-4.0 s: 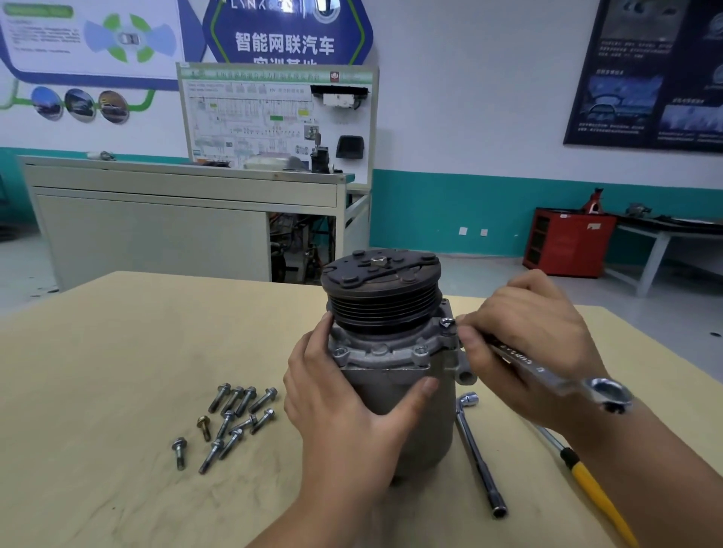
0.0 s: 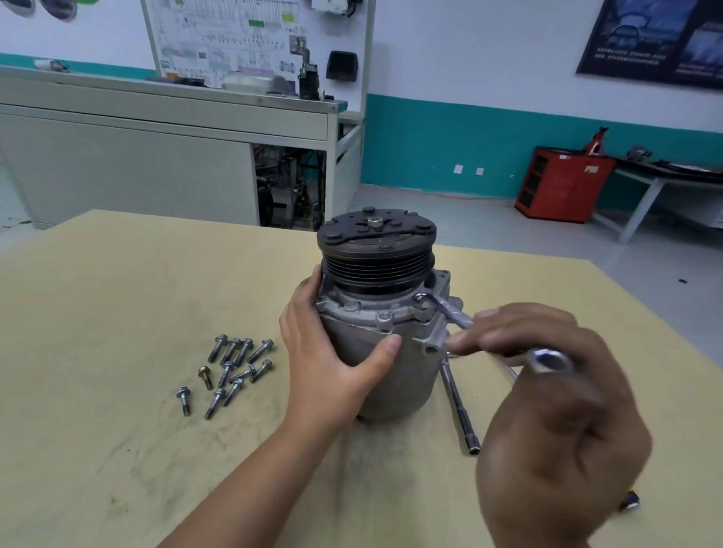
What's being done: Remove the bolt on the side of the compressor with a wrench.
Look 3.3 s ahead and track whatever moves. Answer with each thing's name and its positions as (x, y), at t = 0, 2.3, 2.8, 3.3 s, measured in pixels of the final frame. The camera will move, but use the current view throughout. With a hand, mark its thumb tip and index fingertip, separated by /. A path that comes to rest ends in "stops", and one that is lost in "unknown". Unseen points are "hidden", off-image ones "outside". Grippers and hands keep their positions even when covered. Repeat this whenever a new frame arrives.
silver ring wrench: (474, 327) (361, 292) (358, 301) (492, 317)
right hand: (582, 354)/(478, 344) (268, 343)/(282, 324) (288, 301)/(289, 298) (527, 332)/(519, 329)

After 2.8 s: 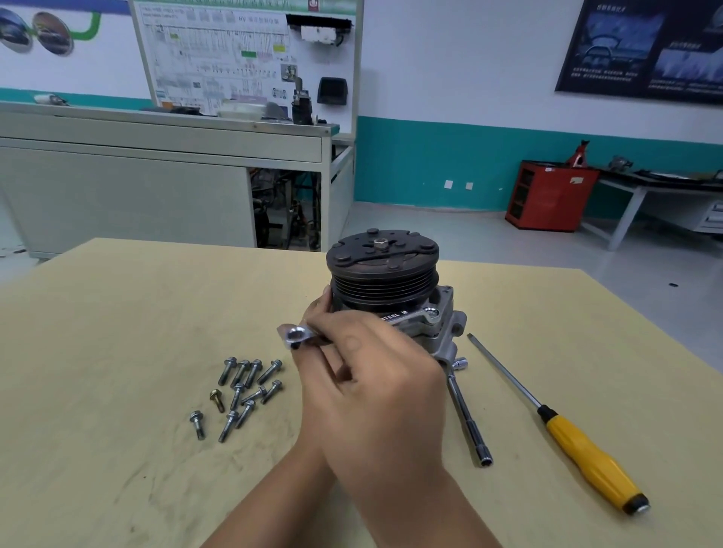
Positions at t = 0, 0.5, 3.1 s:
silver ring wrench: (373, 320) (502, 330) (490, 336)
right hand: (308, 323)/(307, 320) (534, 343)/(527, 340) (567, 342)/(493, 335)

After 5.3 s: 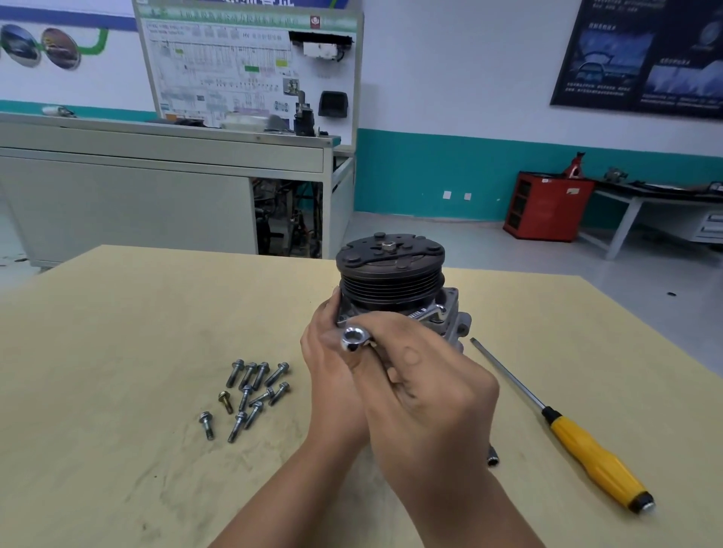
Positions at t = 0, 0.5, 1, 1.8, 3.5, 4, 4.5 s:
silver ring wrench: hidden (411, 325) (491, 344) (482, 284) hidden (381, 327) (455, 356)
compressor housing bolt: hidden (441, 309) (439, 312) (438, 314) hidden (435, 314) (431, 320)

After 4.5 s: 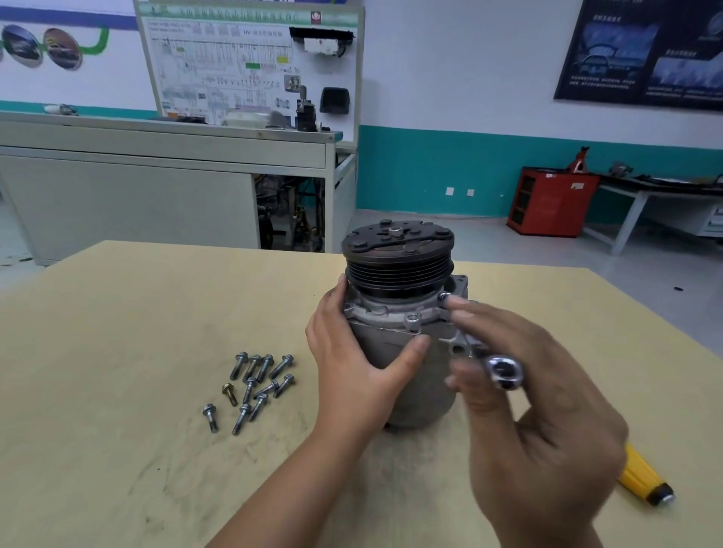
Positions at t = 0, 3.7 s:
silver ring wrench: (470, 336) (521, 289)
right hand: (474, 345)/(458, 311) (605, 257)/(542, 320)

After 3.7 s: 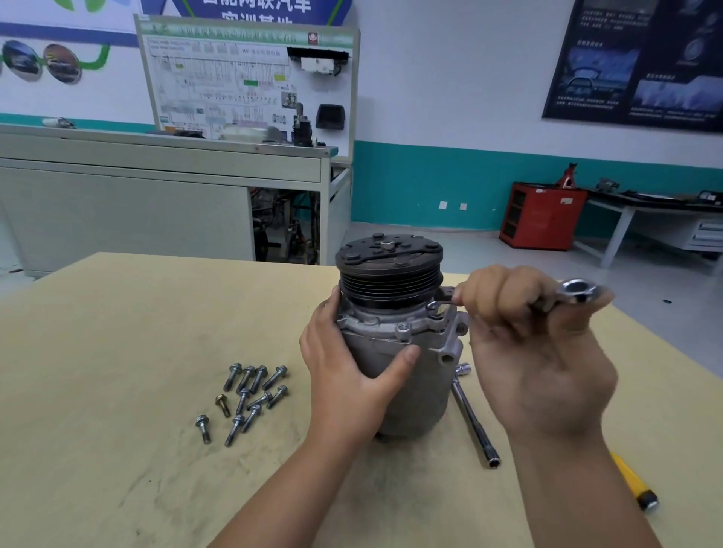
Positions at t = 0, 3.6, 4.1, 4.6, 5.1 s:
silver ring wrench: (503, 299) (375, 303) (431, 315) (512, 333) (507, 290)
right hand: (576, 269)/(523, 329) (298, 296)/(326, 311) unknown

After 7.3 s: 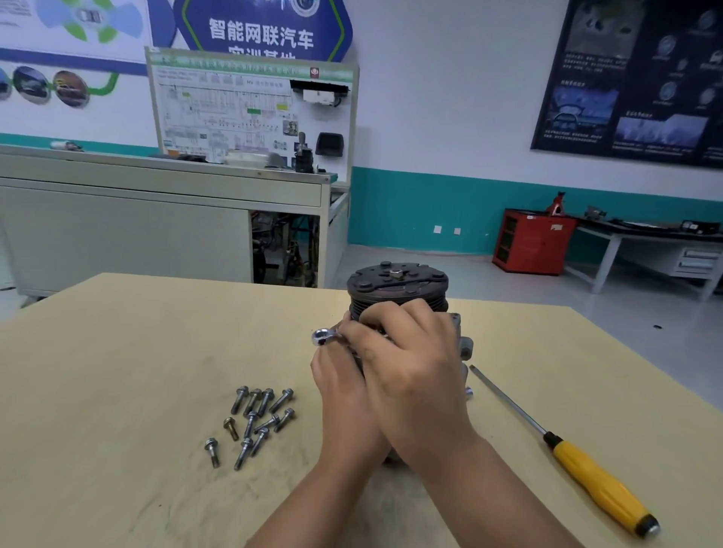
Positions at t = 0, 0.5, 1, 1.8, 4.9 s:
silver ring wrench: hidden (376, 331) (437, 368) (480, 310) (372, 330)

